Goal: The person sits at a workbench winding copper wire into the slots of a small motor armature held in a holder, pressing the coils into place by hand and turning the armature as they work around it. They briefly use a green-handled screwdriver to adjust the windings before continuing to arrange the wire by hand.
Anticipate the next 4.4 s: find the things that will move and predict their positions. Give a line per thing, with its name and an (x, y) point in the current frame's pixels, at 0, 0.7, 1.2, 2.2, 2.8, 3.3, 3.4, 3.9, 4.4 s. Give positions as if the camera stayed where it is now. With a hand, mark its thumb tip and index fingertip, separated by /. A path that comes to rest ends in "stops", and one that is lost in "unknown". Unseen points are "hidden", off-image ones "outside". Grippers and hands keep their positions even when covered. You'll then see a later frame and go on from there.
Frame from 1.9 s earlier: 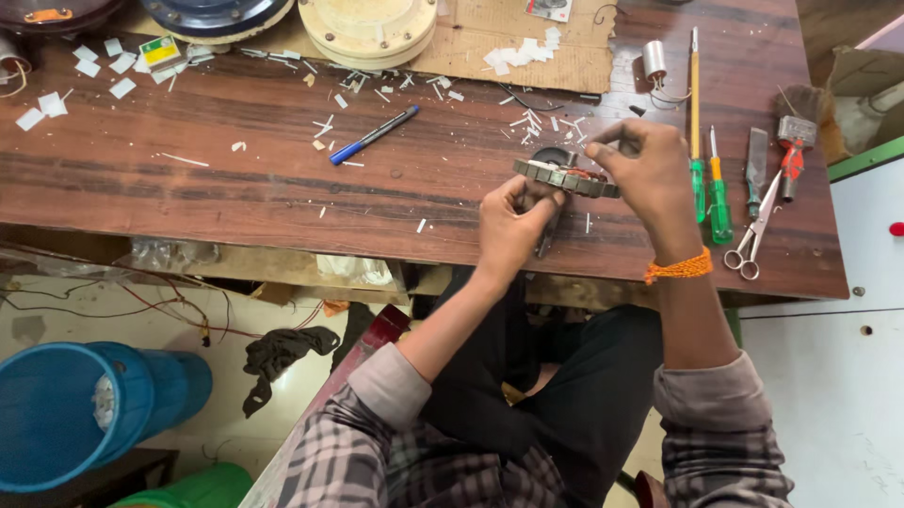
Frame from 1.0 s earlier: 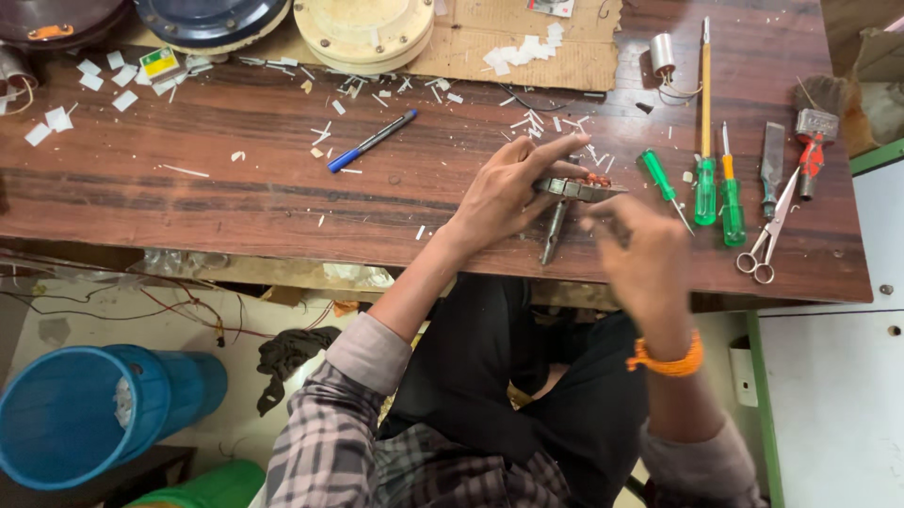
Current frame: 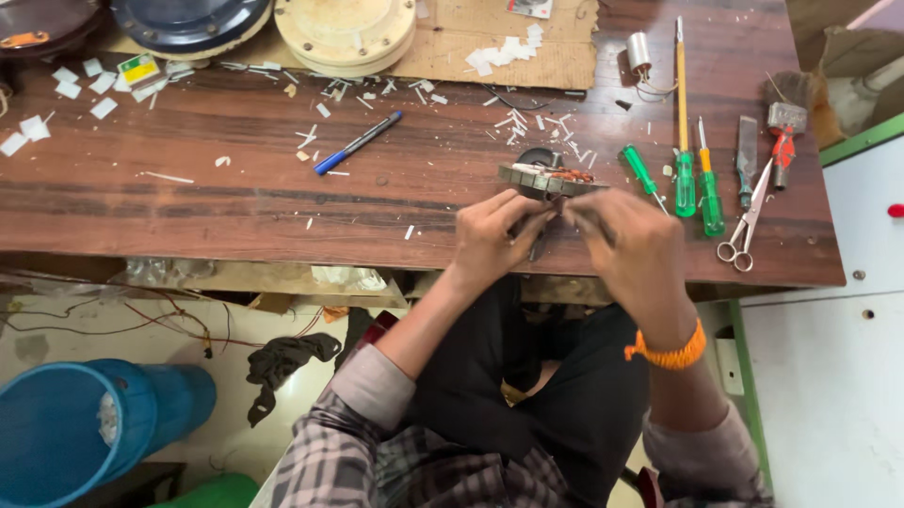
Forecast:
left hand: (550, 213)/(544, 205) (551, 192)/(543, 190) (552, 202)/(557, 124) (550, 210)/(544, 200) (555, 190)/(545, 187) (556, 203)/(569, 130) (554, 201)/(568, 133) (530, 217)/(557, 207) (548, 205)/(540, 200)
right hand: (569, 214)/(576, 204) (599, 156)/(604, 154) (587, 198)/(591, 193) (576, 218)/(581, 205) (604, 152)/(613, 144) (601, 194)/(603, 192) (587, 212)/(594, 205) (562, 234)/(565, 225) (570, 183)/(581, 182)

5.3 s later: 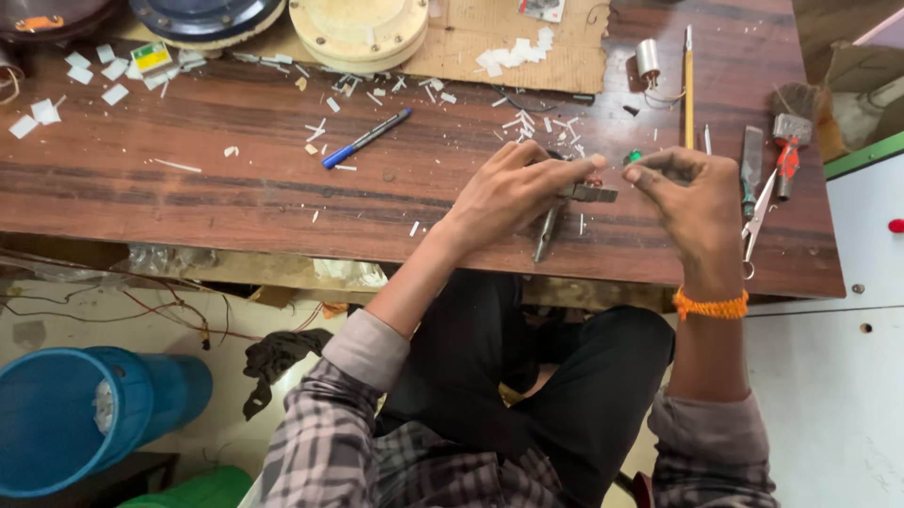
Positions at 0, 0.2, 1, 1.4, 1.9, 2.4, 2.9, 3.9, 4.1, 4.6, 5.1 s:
motor armature with copper windings: (573, 189) (563, 189) (566, 190) (566, 185) (557, 183) (560, 183) (569, 193) (565, 186) (566, 186) (562, 181) (551, 173)
left hand: (572, 203)/(602, 150) (560, 206)/(570, 134) (563, 203)/(573, 142) (542, 223)/(564, 210) (550, 222)/(553, 208) (554, 199)/(548, 210) (565, 213)/(589, 157) (544, 202)/(562, 123) (547, 202)/(569, 128) (532, 222)/(552, 210) (552, 209)/(545, 201)
right hand: (627, 171)/(631, 166) (600, 204)/(606, 199) (591, 226)/(585, 210) (558, 234)/(560, 229) (583, 227)/(592, 219) (586, 158)/(593, 154) (614, 158)/(616, 155) (578, 212)/(581, 203) (564, 218)/(569, 209) (561, 261)/(559, 244) (565, 168)/(577, 162)

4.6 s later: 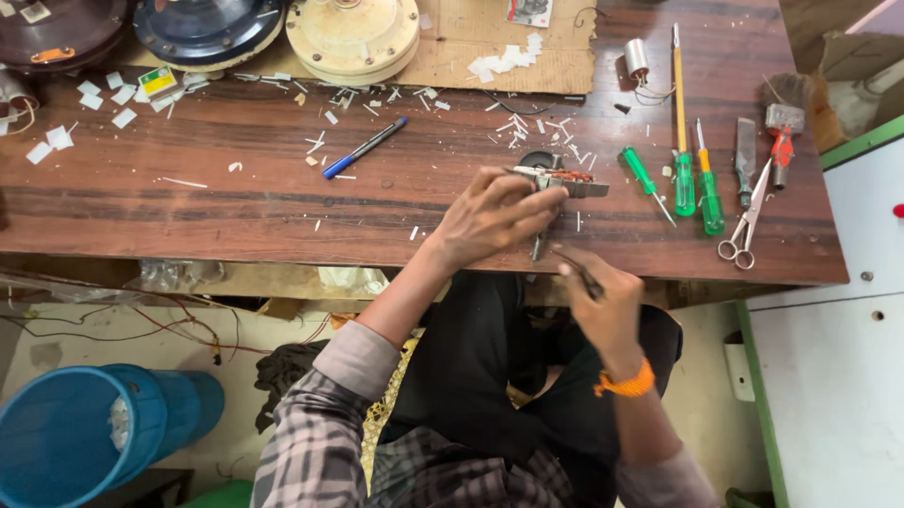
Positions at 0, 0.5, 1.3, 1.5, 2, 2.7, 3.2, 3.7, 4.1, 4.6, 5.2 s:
left hand: (532, 224)/(551, 211) (551, 210)/(544, 203) (557, 196)/(548, 188) (565, 204)/(588, 142) (554, 203)/(571, 156) (552, 224)/(544, 217) (548, 202)/(538, 210) (562, 206)/(588, 153) (559, 206)/(570, 157) (543, 229)/(569, 214) (550, 216)/(546, 207)
right hand: (563, 261)/(560, 245) (561, 169)/(573, 163) (590, 142)/(599, 136) (619, 147)/(621, 145) (557, 221)/(571, 211) (597, 247)/(601, 238) (580, 162)/(589, 158) (617, 172)/(619, 170) (593, 205)/(594, 191) (563, 233)/(566, 233) (576, 196)/(587, 191)

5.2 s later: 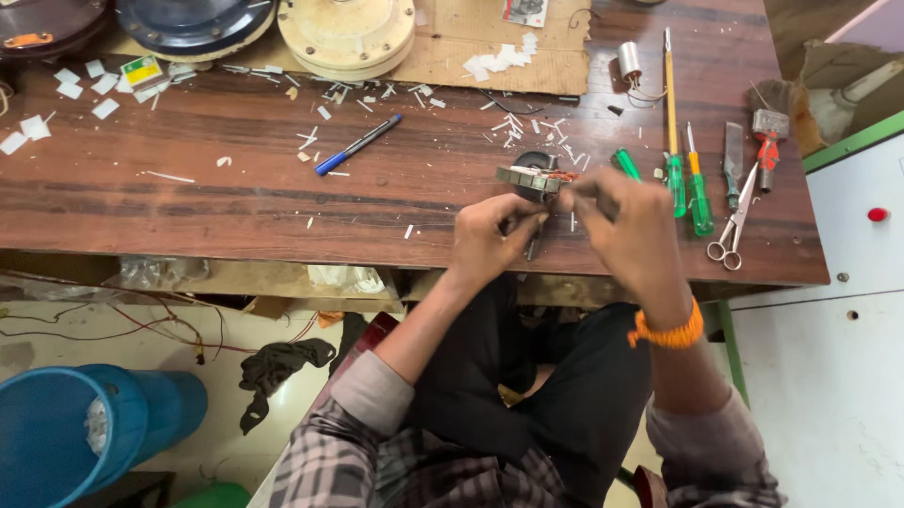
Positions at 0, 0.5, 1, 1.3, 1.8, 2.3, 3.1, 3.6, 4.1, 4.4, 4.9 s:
motor armature with copper windings: (542, 179) (553, 181) (558, 186) (550, 186) (559, 187) (547, 183) (552, 181) (562, 187) (557, 187) (553, 182) (544, 178)
left hand: (542, 216)/(538, 207) (547, 197)/(547, 189) (549, 199)/(571, 133) (544, 201)/(548, 127) (551, 200)/(557, 136) (528, 225)/(539, 214) (547, 201)/(544, 205) (559, 207)/(580, 144) (534, 206)/(572, 174) (525, 223)/(546, 214) (537, 204)/(528, 199)
right hand: (569, 196)/(579, 191) (583, 144)/(589, 142) (612, 154)/(611, 150) (580, 205)/(585, 199) (564, 221)/(566, 206) (567, 241)/(569, 235) (572, 153)/(579, 150) (608, 170)/(611, 166) (551, 216)/(557, 208) (548, 235)/(555, 235) (557, 196)/(566, 187)

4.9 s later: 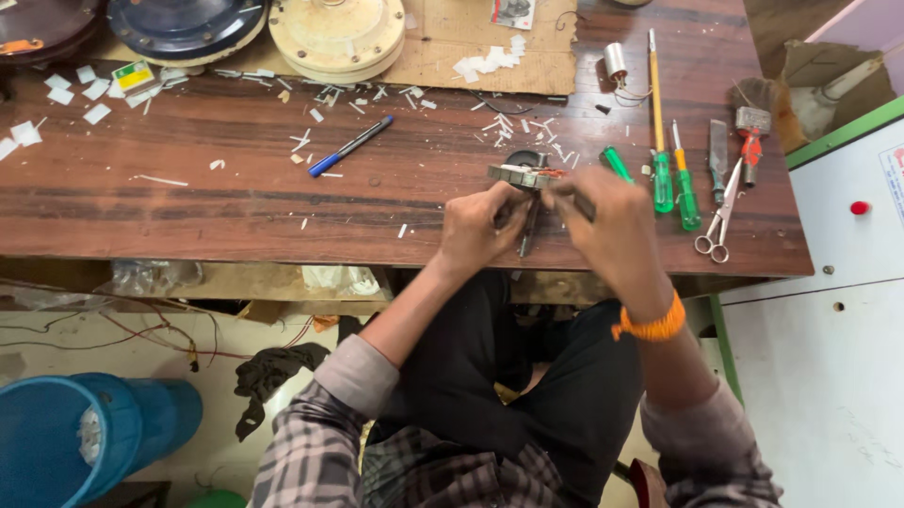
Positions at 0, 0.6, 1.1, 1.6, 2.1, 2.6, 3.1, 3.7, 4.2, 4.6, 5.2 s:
motor armature with copper windings: (535, 178) (543, 178) (544, 186) (547, 187) (544, 183) (545, 180) (560, 191) (552, 194) (539, 189) (540, 187) (548, 186)
left hand: (529, 204)/(520, 198) (539, 202)/(530, 195) (535, 202)/(544, 134) (524, 223)/(559, 212) (539, 216)/(533, 216) (544, 206)/(539, 210) (559, 208)/(579, 153) (535, 213)/(547, 164) (521, 229)/(535, 217) (537, 226)/(534, 215) (542, 198)/(534, 211)
right hand: (548, 195)/(557, 186) (567, 147)/(573, 141) (577, 193)/(582, 190) (543, 233)/(547, 233) (584, 250)/(584, 238) (562, 154)/(566, 149) (603, 164)/(609, 159) (554, 230)/(551, 221) (569, 255)/(572, 242) (564, 219)/(569, 211) (577, 147)/(580, 142)

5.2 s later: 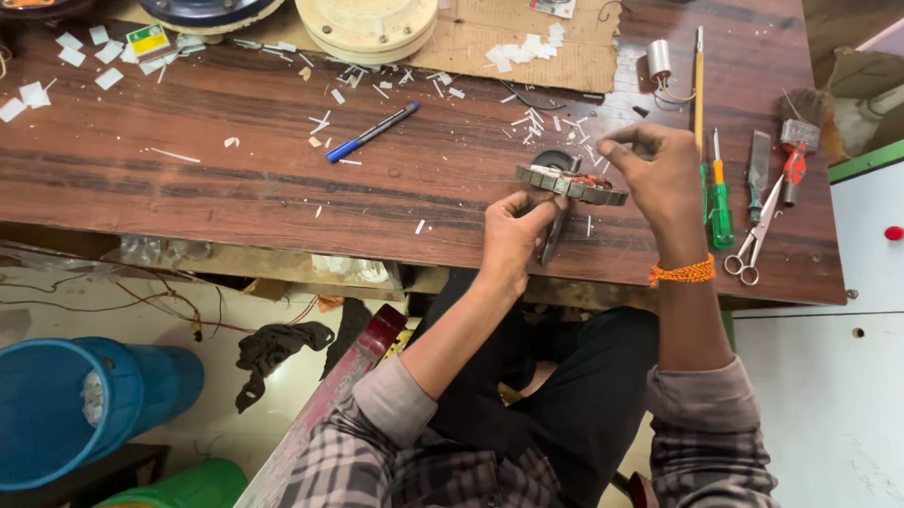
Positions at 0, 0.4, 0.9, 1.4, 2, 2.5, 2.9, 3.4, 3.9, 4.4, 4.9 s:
motor armature with copper windings: (571, 185) (578, 192) (573, 192) (567, 187) (557, 178) (569, 182) (575, 190) (565, 189) (554, 186) stops
left hand: (563, 197)/(553, 210) (563, 208)/(604, 145) (560, 203)/(574, 140) (543, 226)/(561, 216) (556, 208)/(550, 209) (553, 198)/(546, 195) (558, 204)/(582, 148) (521, 209)/(559, 206) (528, 239)/(552, 220) (546, 208)/(544, 210) (545, 205)/(545, 210)
right hand: (605, 145)/(608, 141) (626, 161)/(624, 158) (579, 223)/(582, 211) (577, 258)/(579, 248) (577, 153)/(585, 147) (613, 150)/(620, 143) (627, 194)/(627, 188) (548, 229)/(551, 223) (583, 246)/(591, 238) (560, 168)/(562, 160) (571, 163)/(573, 156)

